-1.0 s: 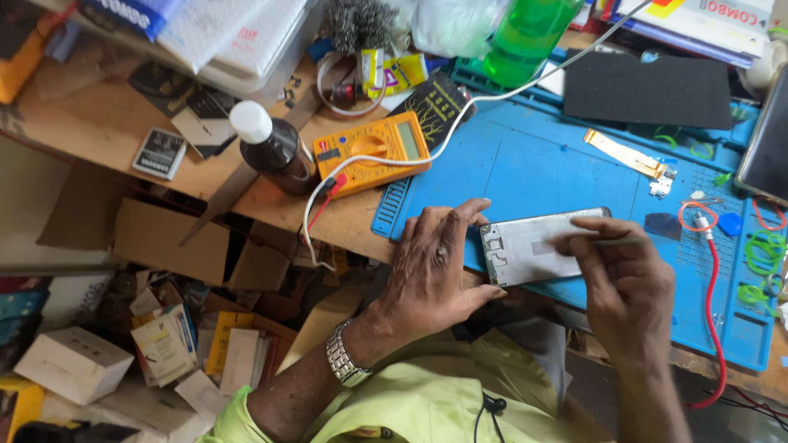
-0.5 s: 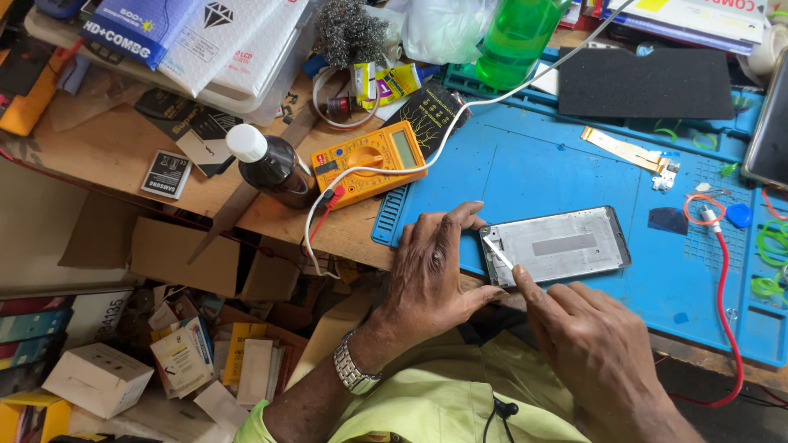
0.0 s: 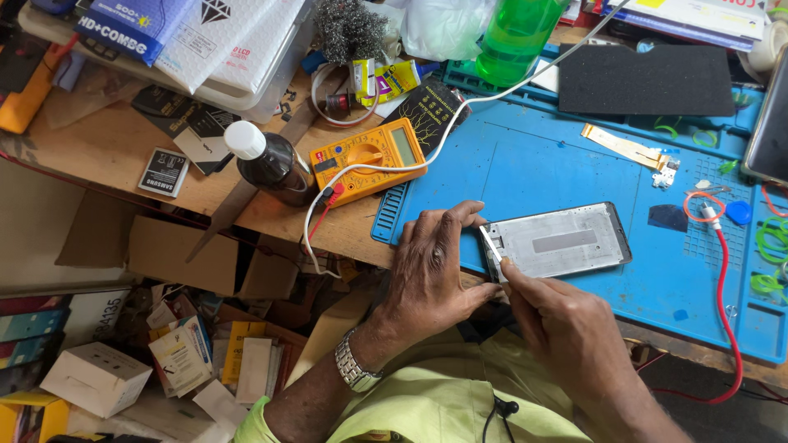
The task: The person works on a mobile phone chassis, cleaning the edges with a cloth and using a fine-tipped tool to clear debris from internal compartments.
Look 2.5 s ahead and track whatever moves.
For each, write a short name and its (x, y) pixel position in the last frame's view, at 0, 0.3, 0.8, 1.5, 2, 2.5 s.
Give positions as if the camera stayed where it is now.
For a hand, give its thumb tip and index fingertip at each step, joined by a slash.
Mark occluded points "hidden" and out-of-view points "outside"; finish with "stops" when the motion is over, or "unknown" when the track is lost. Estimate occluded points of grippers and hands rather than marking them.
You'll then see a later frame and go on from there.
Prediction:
silver phone chassis: (555, 244) (556, 242) (550, 241) (578, 224) (568, 211) (555, 205)
thin metal fine-tipped tool: (504, 262) (510, 258) (614, 226) (640, 205) (585, 202) (575, 213)
left hand: (494, 292)/(479, 206) (499, 295)/(479, 207) (500, 293)/(478, 203) (507, 240)/(533, 146) (500, 219)/(523, 156) (498, 219)/(519, 156)
right hand: (511, 300)/(502, 265) (522, 301)/(516, 262) (565, 234)/(568, 225) (597, 193)/(583, 180) (564, 202)/(553, 174) (558, 213)/(538, 174)

